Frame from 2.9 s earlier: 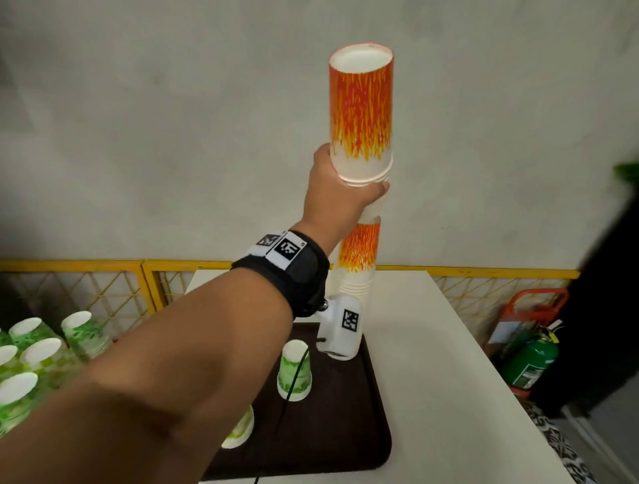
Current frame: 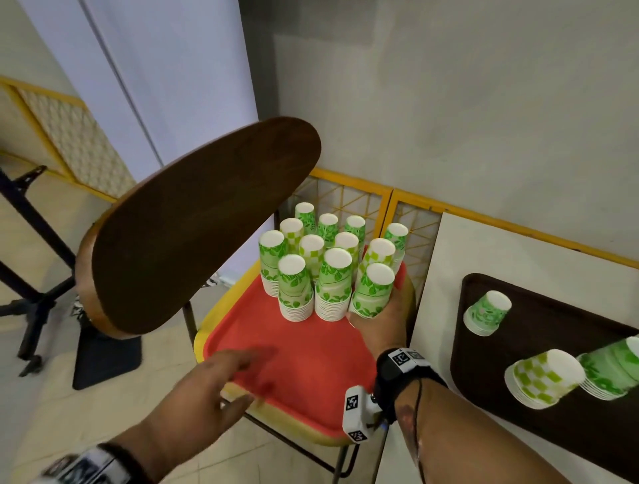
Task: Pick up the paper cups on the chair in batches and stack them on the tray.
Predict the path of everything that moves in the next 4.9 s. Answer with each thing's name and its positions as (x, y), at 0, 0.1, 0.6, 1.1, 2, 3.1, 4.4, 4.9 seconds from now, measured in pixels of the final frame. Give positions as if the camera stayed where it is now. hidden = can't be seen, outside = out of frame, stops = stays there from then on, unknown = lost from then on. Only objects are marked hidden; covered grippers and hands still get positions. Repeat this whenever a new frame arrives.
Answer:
large green leaf cup stack: hidden (372, 293) (371, 295) (366, 302) (638, 282) (624, 354) hidden hidden
large green leaf cup stack: (333, 284) (333, 284) (343, 285) (330, 312) (514, 275) hidden hidden hidden

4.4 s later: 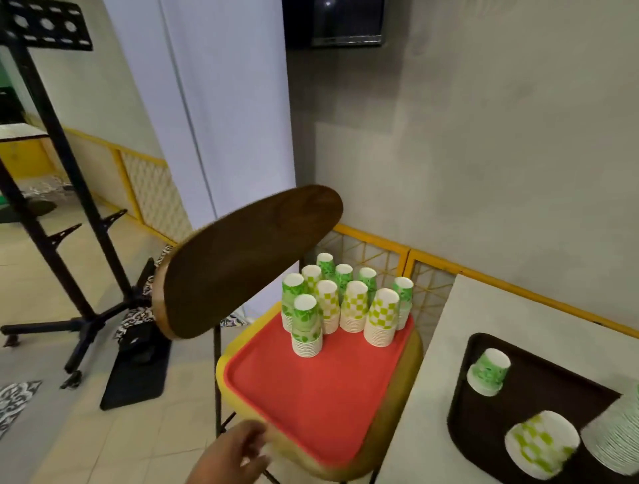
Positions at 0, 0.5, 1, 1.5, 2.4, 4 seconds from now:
large green leaf cup stack: (307, 325) (315, 330) (323, 334) (331, 339) (414, 323) outside
large green leaf cup stack: (292, 300) (292, 300) (292, 300) (298, 297) (341, 305) hidden

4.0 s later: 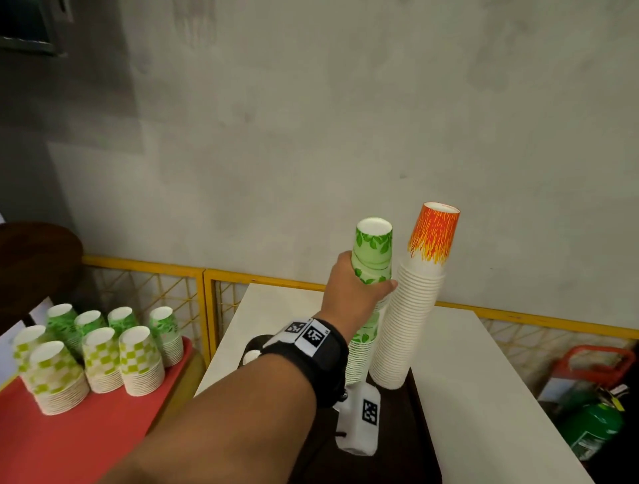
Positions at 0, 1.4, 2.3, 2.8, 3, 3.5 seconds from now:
lime checkered cup stack: (141, 360) (141, 360) (135, 370) (132, 376) stops
lime checkered cup stack: (103, 359) (103, 359) (103, 359) (114, 363) (110, 363) (95, 391)

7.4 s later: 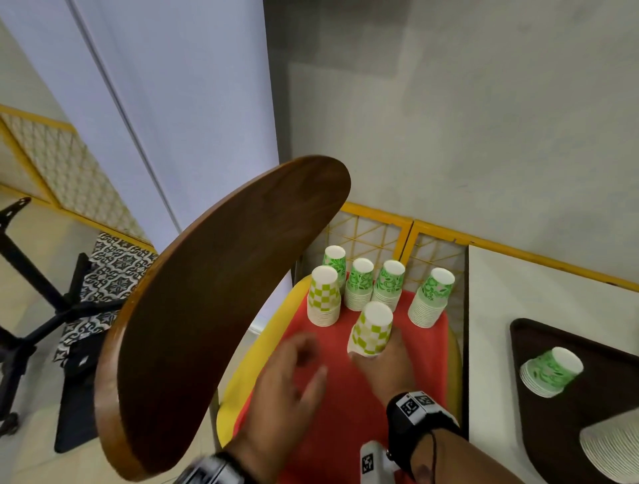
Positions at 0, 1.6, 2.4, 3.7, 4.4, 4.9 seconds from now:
lime checkered cup stack: (323, 295) outside hidden outside stops
small green patterned cup stack: (431, 297) (431, 297) (431, 297) (431, 297) (427, 304) (424, 308)

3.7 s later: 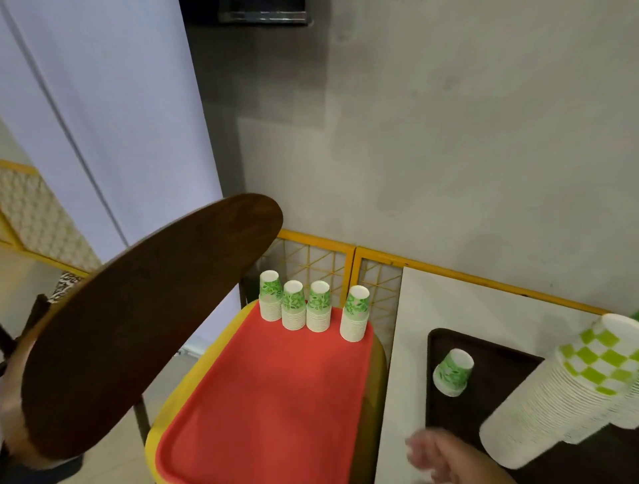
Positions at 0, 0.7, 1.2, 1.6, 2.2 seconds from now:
small green patterned cup stack: (355, 313) (351, 319) (348, 323) (351, 325) (426, 300)
small green patterned cup stack: (318, 306) (318, 306) (318, 306) (330, 310) (321, 331)

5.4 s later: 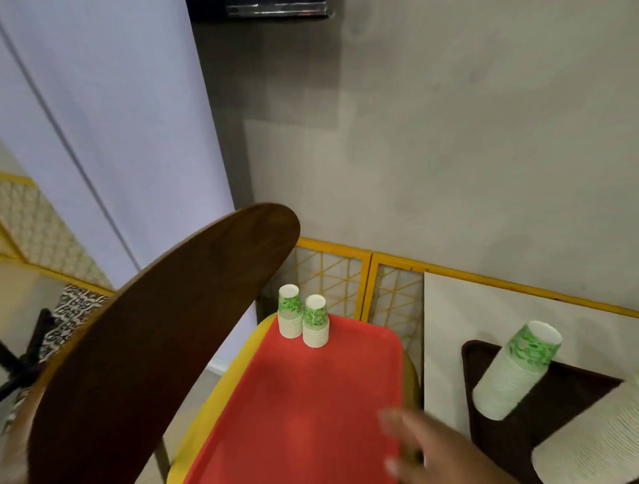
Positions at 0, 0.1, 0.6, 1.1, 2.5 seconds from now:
small green patterned cup stack: (316, 320) (316, 320) hidden hidden (559, 292)
small green patterned cup stack: (290, 310) (290, 310) (290, 310) (290, 310) (366, 301)

